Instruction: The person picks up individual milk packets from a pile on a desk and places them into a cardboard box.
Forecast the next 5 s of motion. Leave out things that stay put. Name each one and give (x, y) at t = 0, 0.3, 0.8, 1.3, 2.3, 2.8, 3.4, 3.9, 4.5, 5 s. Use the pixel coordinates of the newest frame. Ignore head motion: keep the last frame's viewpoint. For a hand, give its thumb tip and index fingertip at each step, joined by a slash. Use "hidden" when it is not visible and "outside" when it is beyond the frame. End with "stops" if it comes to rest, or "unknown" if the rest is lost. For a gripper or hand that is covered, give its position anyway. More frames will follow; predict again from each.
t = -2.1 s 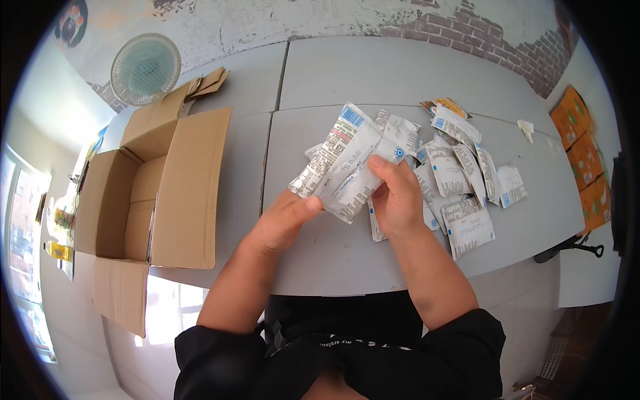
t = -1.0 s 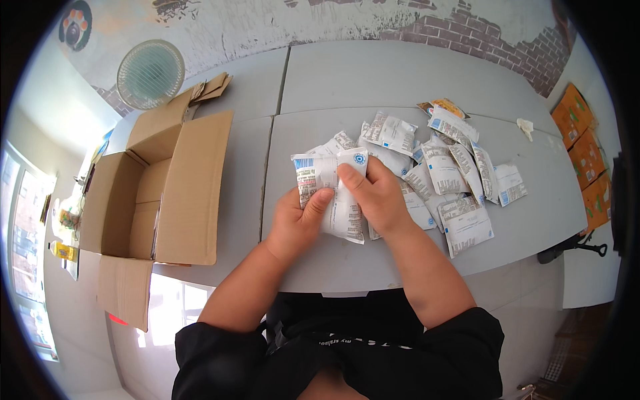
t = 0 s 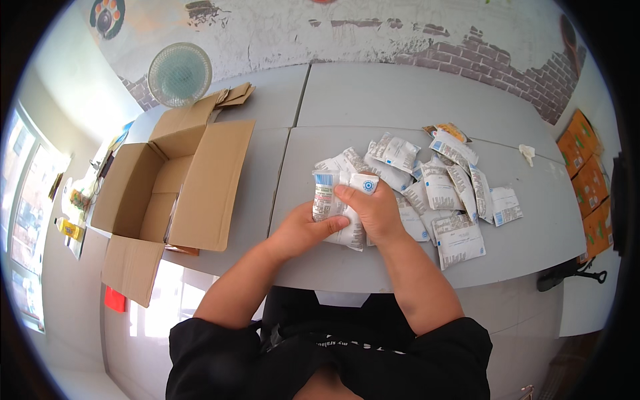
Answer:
white-backed milk packet: (342, 208) (342, 206) (348, 203) (332, 206) (324, 215) (310, 230) (139, 195) (175, 210) stops
milk packet with brown front and white back: (343, 164) (343, 164) (343, 164) (343, 164) (343, 164) (343, 164) (343, 164) (343, 164) (343, 164) (351, 183)
left hand: (344, 219)/(347, 210) (345, 218)/(350, 206) (347, 221)/(350, 213) (322, 200)/(333, 200) (326, 233)/(328, 215) (304, 257)/(305, 229) (142, 208)/(136, 196) (174, 208)/(175, 213) (292, 171)/(291, 158) (353, 170)/(331, 150)
right hand: (342, 187)/(339, 182) (350, 175)/(342, 174) (358, 171)/(351, 172) (335, 187)/(332, 180) (330, 200)/(327, 191) (345, 199)/(332, 201) (325, 213)/(324, 216) (320, 221)/(322, 223) (309, 245)/(318, 239) (304, 251)/(312, 244)

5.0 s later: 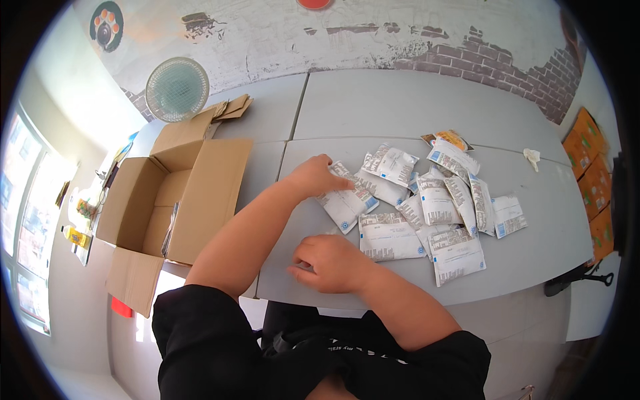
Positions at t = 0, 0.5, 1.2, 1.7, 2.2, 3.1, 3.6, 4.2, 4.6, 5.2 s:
milk packet with brown front and white back: (346, 198) (324, 182) (336, 216) (337, 224) (337, 234) (345, 235) (336, 217) (323, 234) (329, 227) (330, 231)
left hand: (349, 184)/(327, 163) (330, 168)/(322, 165) (328, 208)/(342, 211) (344, 232)/(340, 236) (343, 245)/(340, 238) (345, 250)/(343, 248) (327, 237)/(320, 233) (308, 189)/(325, 201) (308, 189)/(326, 206) (314, 192)/(327, 214)
right hand: (296, 269)/(305, 261) (320, 225)/(338, 182) (345, 200)/(334, 194) (339, 199)/(340, 197) (352, 189)/(340, 202) (358, 192)/(347, 204) (340, 222)/(337, 221) (319, 231)/(320, 222) (333, 222)/(333, 209) (325, 229)/(326, 217)

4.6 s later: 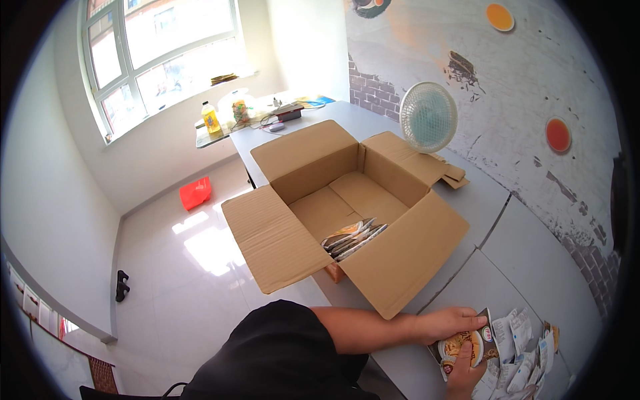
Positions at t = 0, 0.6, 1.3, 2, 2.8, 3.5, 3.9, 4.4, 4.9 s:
milk packet with brown front and white back: (465, 346) (462, 349) (467, 349) (486, 338) (475, 349) (472, 340) (474, 350) (473, 344) (483, 308)
left hand: (486, 313)/(480, 332) (486, 318)/(472, 336) (482, 320)/(464, 335) (476, 331)/(479, 338) (480, 342)/(470, 345) (482, 328)/(470, 336) (475, 347)/(461, 344) (477, 342)/(463, 342) (481, 300)/(487, 305)
right hand: (468, 343)/(470, 332) (460, 344)/(464, 334) (483, 339)/(477, 333) (504, 338)/(496, 331) (495, 344)/(495, 333) (496, 335)/(487, 329) (491, 338)/(489, 330) (494, 340)/(487, 332) (503, 333)/(491, 318)

